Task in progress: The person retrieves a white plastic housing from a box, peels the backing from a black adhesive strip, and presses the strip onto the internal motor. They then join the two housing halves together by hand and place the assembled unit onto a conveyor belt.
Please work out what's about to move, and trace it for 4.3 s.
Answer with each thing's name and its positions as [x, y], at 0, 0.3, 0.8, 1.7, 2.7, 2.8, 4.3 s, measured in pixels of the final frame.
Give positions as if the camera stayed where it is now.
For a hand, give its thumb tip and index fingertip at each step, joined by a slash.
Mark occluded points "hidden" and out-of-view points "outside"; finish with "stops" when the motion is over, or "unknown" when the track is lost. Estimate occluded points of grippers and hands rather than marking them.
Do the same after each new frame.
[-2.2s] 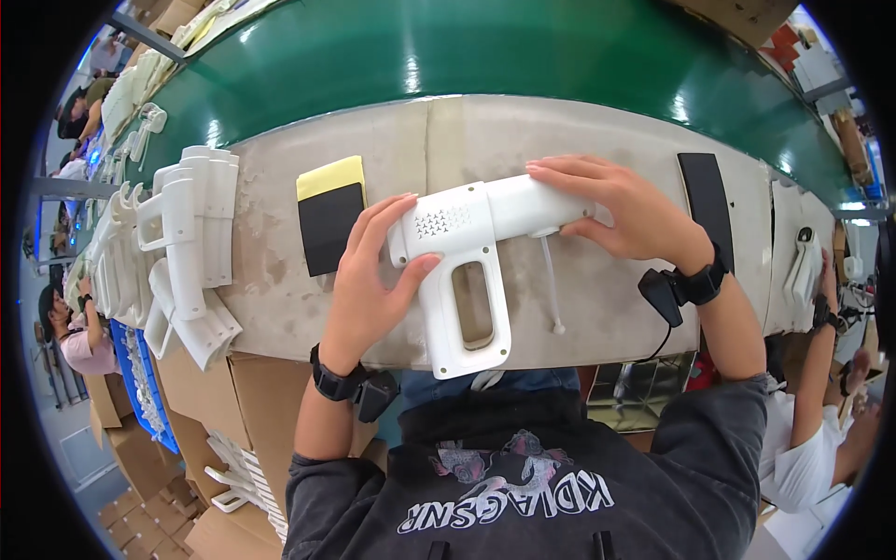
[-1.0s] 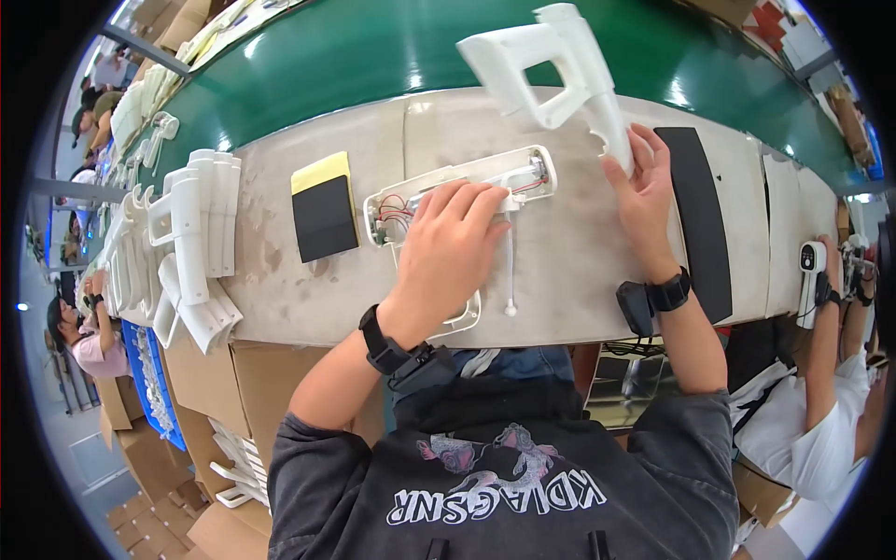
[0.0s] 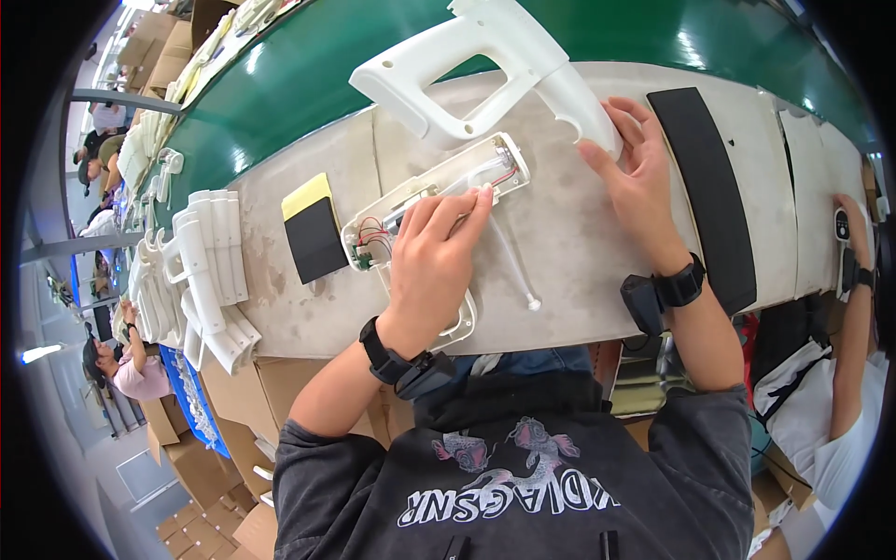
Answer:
white plastic housing cover half: [519, 56] [519, 57] [518, 58] [544, 60] [549, 63] [547, 65] [565, 50]
white housing half with motor, wires and tube: [435, 203] [436, 204] [432, 213] [425, 222] [434, 215] stops
left hand: [467, 225]/[487, 198] [466, 221]/[489, 193] [460, 242]/[487, 190] [505, 267]/[486, 198] [542, 260]/[507, 197] [543, 260]/[508, 197] [520, 262]/[500, 198]

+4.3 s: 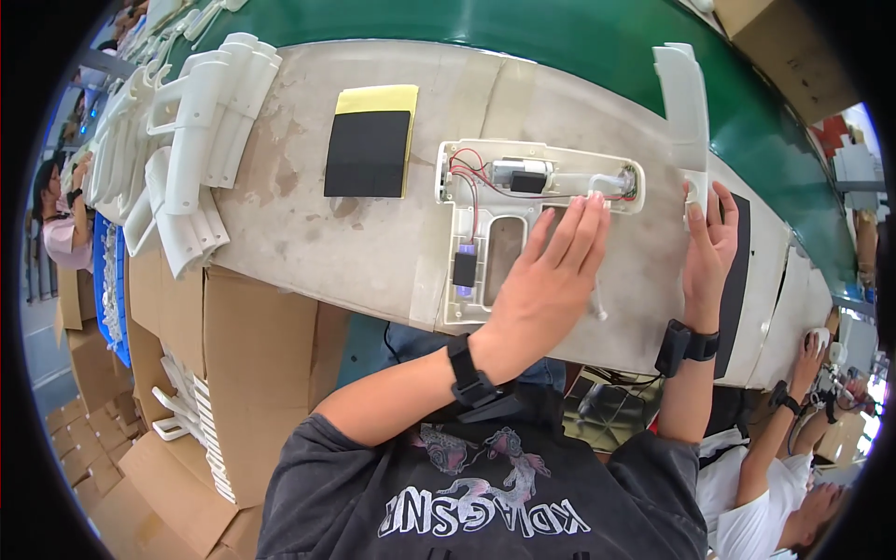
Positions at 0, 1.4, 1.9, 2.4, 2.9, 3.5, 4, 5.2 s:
white plastic housing cover half: [686, 119] [649, 108] [647, 111] [645, 107] [532, 170] [529, 202] [539, 194] [547, 198]
white housing half with motor, wires and tube: [521, 190] [537, 198] [539, 197] [538, 201] [513, 228] [520, 222] [529, 215] [538, 215]
left hand: [578, 273]/[598, 208] [504, 196]/[523, 171] [503, 188]/[521, 162] [509, 200]/[525, 158] [401, 136]/[414, 116] [475, 219]/[482, 142] [487, 220]/[500, 148] [494, 218]/[497, 147]
right hand: [695, 204]/[710, 182] [672, 197]/[694, 170] [670, 197]/[693, 170] [670, 196]/[694, 168] [625, 226]/[658, 160] [608, 235]/[614, 164] [609, 240]/[618, 168] [612, 212]/[601, 160]

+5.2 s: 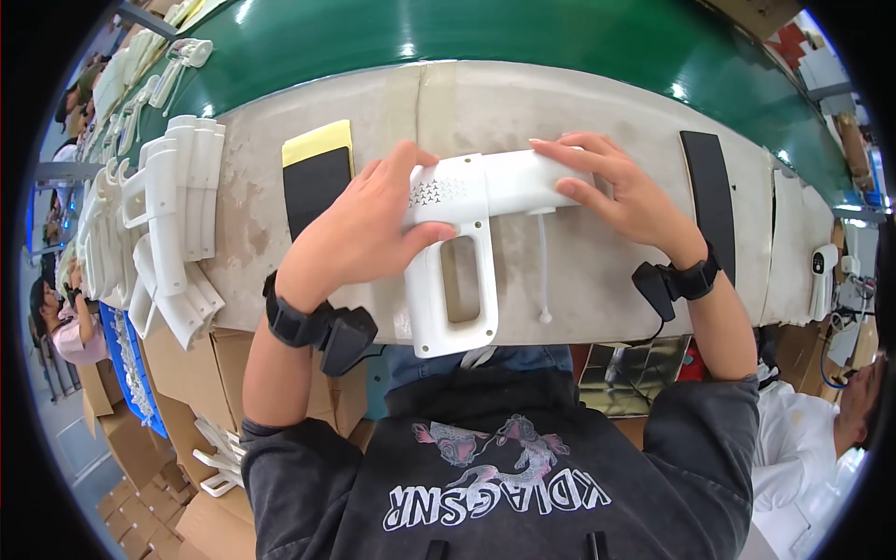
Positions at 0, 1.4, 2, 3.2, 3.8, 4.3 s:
white plastic housing cover half: [483, 200] [484, 408] [799, 197] [803, 229] stops
white housing half with motor, wires and tube: [484, 216] [485, 382] [795, 201] [800, 231] stops
left hand: [446, 229]/[433, 160] [437, 423]/[442, 366] [402, 292]/[414, 276] [488, 125]/[503, 107] [473, 129]/[482, 115] [480, 124]/[487, 112]
right hand: [563, 191]/[540, 142] [536, 425]/[531, 370] [806, 251]/[791, 240] [482, 136]/[486, 106] [464, 154]/[462, 117] [468, 152]/[470, 117]

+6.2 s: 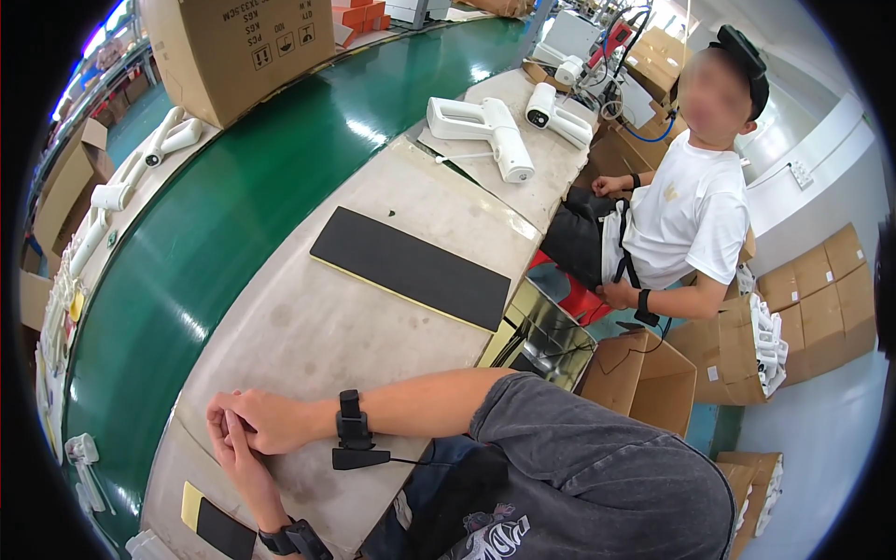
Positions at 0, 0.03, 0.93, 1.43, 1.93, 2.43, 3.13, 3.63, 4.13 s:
right hand: [238, 435]/[217, 421] [238, 435]/[217, 421] [227, 444]/[220, 434] [231, 449]/[223, 442] [231, 450]/[224, 444] [233, 453]/[226, 446] [232, 452]/[224, 445] [239, 454]/[237, 445] [254, 419]/[248, 414]

